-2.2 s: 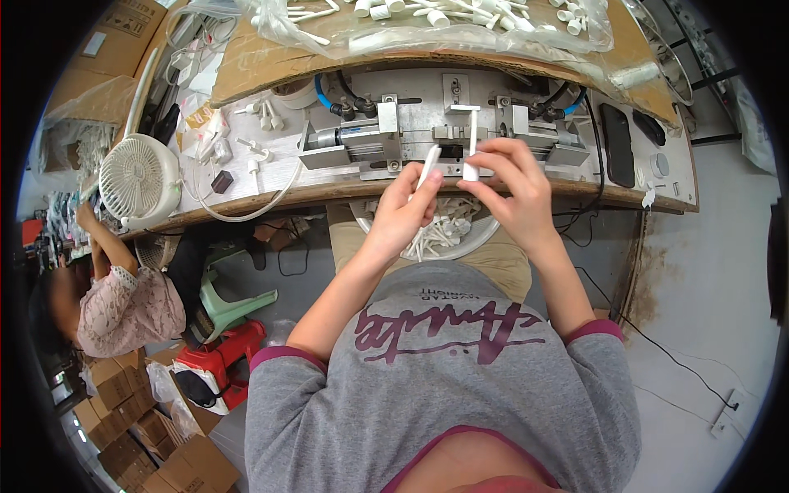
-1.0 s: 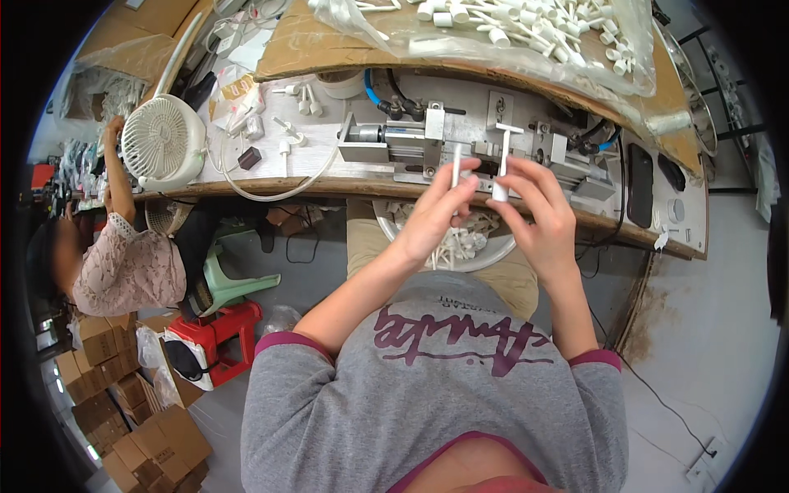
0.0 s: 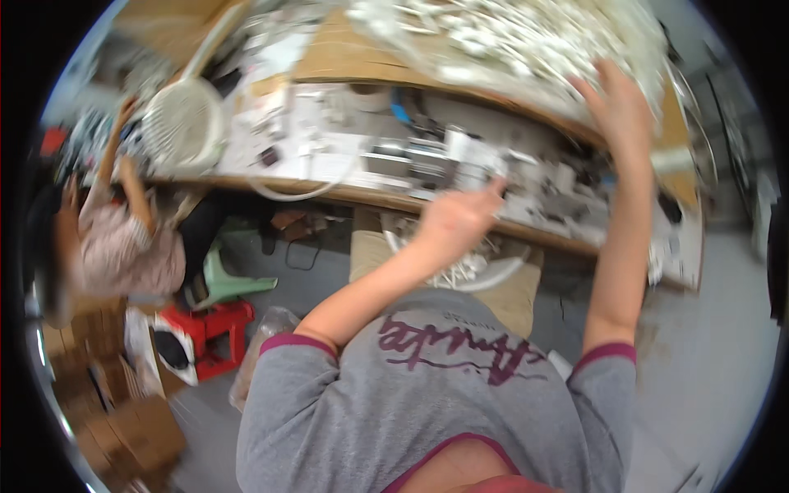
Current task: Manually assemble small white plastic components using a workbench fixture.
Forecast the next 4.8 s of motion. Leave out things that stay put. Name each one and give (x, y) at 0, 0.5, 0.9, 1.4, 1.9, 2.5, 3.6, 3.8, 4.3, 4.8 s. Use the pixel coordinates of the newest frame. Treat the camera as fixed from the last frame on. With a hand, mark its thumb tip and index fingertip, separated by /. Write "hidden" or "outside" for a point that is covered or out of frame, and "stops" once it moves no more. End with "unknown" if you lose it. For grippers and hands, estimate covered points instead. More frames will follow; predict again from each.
white plastic stem with cap: (503, 173) (524, 167) (527, 158) hidden hidden hidden hidden hidden hidden hidden
white plastic stem with cap: hidden hidden hidden hidden hidden (506, 140) (514, 229) (501, 204) (505, 172) hidden
white plastic stem with cap: hidden hidden hidden hidden hidden hidden (531, 249) (555, 217) (543, 204) (513, 190)
white plastic stem with cap: hidden hidden hidden hidden hidden hidden (559, 205) (591, 207) (582, 225) (550, 217)
white plastic stem with cap: hidden hidden hidden hidden hidden hidden hidden (584, 224) (577, 218) (544, 214)
left hand: (489, 219)/(498, 201) (505, 210)/(499, 208) (511, 206)/(506, 200) (512, 250)/(515, 235) (531, 198)/(517, 145) (488, 178)/(469, 145) (491, 239)/(507, 222) (493, 233)/(504, 208) (493, 214)/(499, 199) (516, 232)/(528, 211)
right hand: (574, 78)/(595, 68) (584, 83)/(586, 63) (597, 76)/(600, 64) (637, 54)/(624, 51) (585, 75)/(561, 75) (520, 126)/(499, 121) (555, 226)/(533, 223) (576, 215)/(558, 210) (566, 216)/(556, 204) (536, 213)/(520, 204)

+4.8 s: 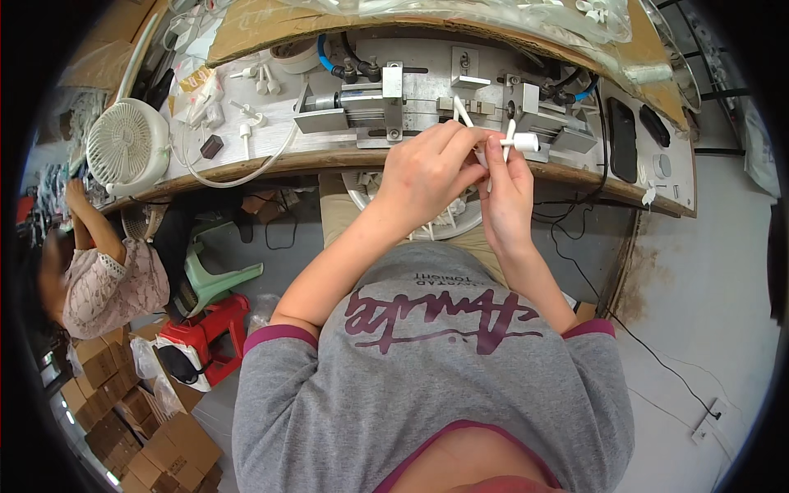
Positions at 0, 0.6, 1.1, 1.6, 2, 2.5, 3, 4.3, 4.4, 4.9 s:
white plastic stem with cap: (466, 118) (454, 102) hidden hidden hidden hidden hidden hidden hidden hidden
white plastic stem with cap: (515, 142) (517, 167) (465, 121) (453, 100) (454, 105) (454, 122) hidden hidden hidden hidden
white plastic stem with cap: (508, 139) (529, 159) (517, 134) (533, 125) (516, 133) (435, 136) (440, 123) (452, 119) (455, 115) (456, 107)
white plastic stem with cap: hidden hidden hidden hidden hidden hidden hidden (536, 108) (545, 107) (512, 119)
left hand: (479, 165)/(487, 138) (448, 151)/(453, 134) (462, 162)/(470, 134) (449, 155)/(453, 136) (460, 162)/(463, 128) (438, 147)/(436, 128) (445, 159)/(444, 137) (445, 162)/(453, 136) (447, 159)/(456, 140) (460, 150)/(462, 126)
right hand: (498, 139)/(479, 133) (506, 154)/(500, 135) (503, 126)/(504, 98) (535, 119)/(516, 117) (517, 123)/(511, 126) (517, 8)/(524, 3) outside (511, 124)/(524, 112) (512, 132)/(529, 113) (496, 151)/(503, 120)

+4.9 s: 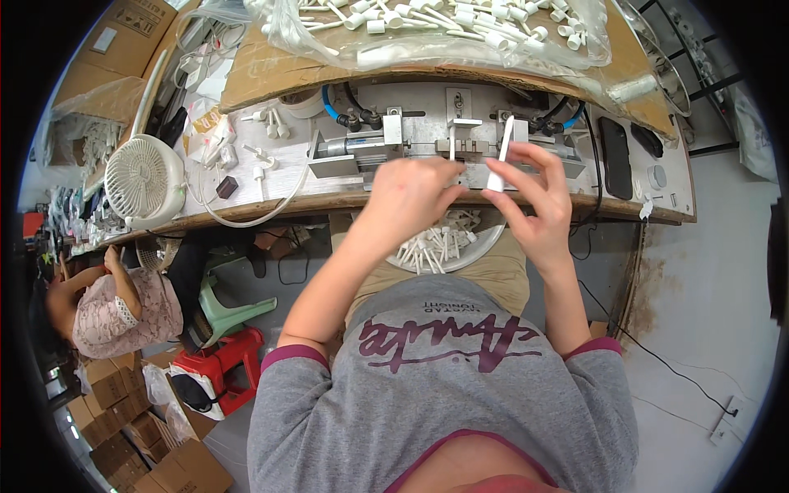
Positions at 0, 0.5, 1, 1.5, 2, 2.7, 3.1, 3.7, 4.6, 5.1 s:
white plastic stem with cap: (502, 157) (452, 145) (452, 159) hidden hidden hidden hidden hidden hidden hidden
white plastic stem with cap: hidden hidden (426, 79) (451, 147) (451, 138) hidden hidden hidden hidden hidden
white plastic stem with cap: hidden hidden hidden hidden hidden (477, 122) (451, 141) hidden hidden hidden
white plastic stem with cap: hidden hidden hidden hidden hidden (500, 105) (506, 153) (499, 170) (451, 143) hidden
white plastic stem with cap: hidden hidden hidden hidden hidden (511, 91) (530, 139) (514, 174) (502, 177) (453, 159)
white plastic stem with cap: hidden hidden hidden hidden hidden (531, 97) (544, 146) (541, 152) (536, 161) (528, 154)
white plastic stem with cap: hidden hidden hidden hidden hidden (564, 89) (576, 135) (545, 149) (561, 156) (555, 155)
left hand: (458, 188)/(459, 165) (400, 16)/outside (437, 117)/(435, 89) (448, 194)/(452, 177) (453, 190)/(455, 170) (471, 169)/(482, 142) (452, 189)/(455, 171) (489, 219)/(498, 166) (462, 198)/(465, 171) (455, 202)/(456, 183)
right hand: (490, 187)/(494, 158) (458, 193)/(457, 176) (454, 146)/(453, 117) (500, 33)/(499, 25) outside (537, 77)/(530, 75) (552, 118)/(539, 118) (514, 142)/(508, 144) (541, 139)/(531, 137) (539, 142)/(527, 137)

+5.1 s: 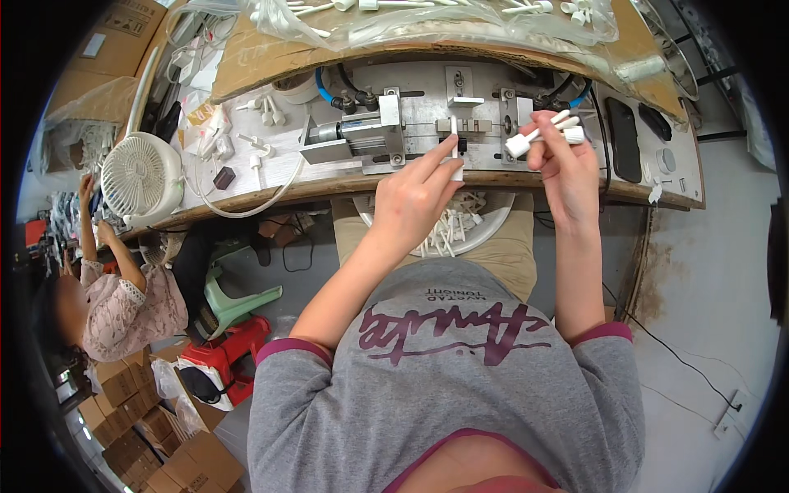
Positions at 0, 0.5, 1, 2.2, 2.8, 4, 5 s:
white plastic stem with cap: (534, 134) (513, 155) (454, 140) hidden hidden hidden hidden
white plastic stem with cap: (562, 136) (540, 157) (536, 149) (453, 125) (456, 137) hidden hidden
white plastic stem with cap: (563, 124) (541, 144) (542, 137) (536, 141) (500, 145) hidden hidden
white plastic stem with cap: hidden hidden hidden hidden hidden (441, 55) (410, 159)
white plastic stem with cap: hidden hidden hidden hidden hidden (421, 72) (383, 163)
white plastic stem with cap: hidden hidden hidden hidden hidden (421, 106) (389, 185)
left hand: (458, 184)/(459, 164) (466, 181)/(469, 155) (455, 178)/(460, 156) (457, 175)/(460, 153) (450, 78)/(442, 54) (458, 65)/(481, 99) (414, 149)/(443, 151)
right hand: (546, 121)/(533, 116) (517, 143)/(514, 144) (532, 135)/(520, 136) (565, 141)/(529, 123) (494, 179)/(503, 157) (455, 169)/(469, 142) (465, 173)/(462, 159)

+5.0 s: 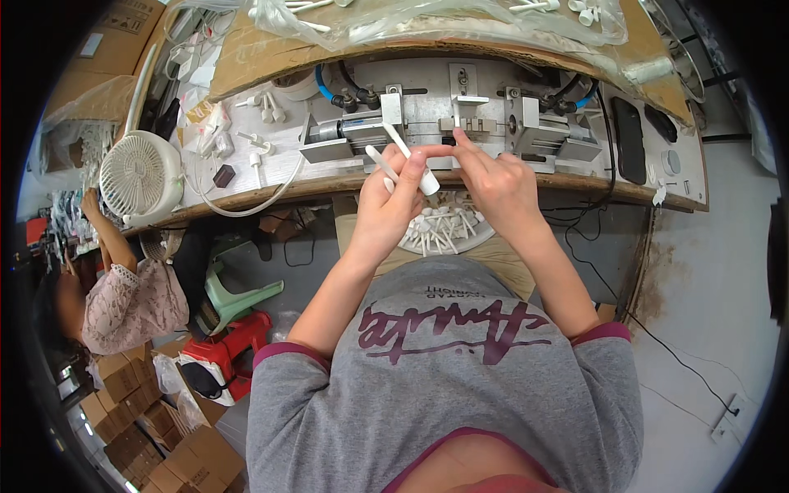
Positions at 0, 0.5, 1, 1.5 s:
white plastic stem with cap: (411, 159) (414, 167) (464, 143) (455, 118)
white plastic stem with cap: (390, 186) (385, 192) (388, 189) (400, 199)
left hand: (415, 150)/(444, 151) (408, 155)/(426, 144) (414, 158)/(424, 159) (345, 140)/(422, 144)
right hand: (467, 172)/(464, 159) (446, 205)/(448, 174) (475, 177)/(474, 161) (461, 171)/(461, 151)

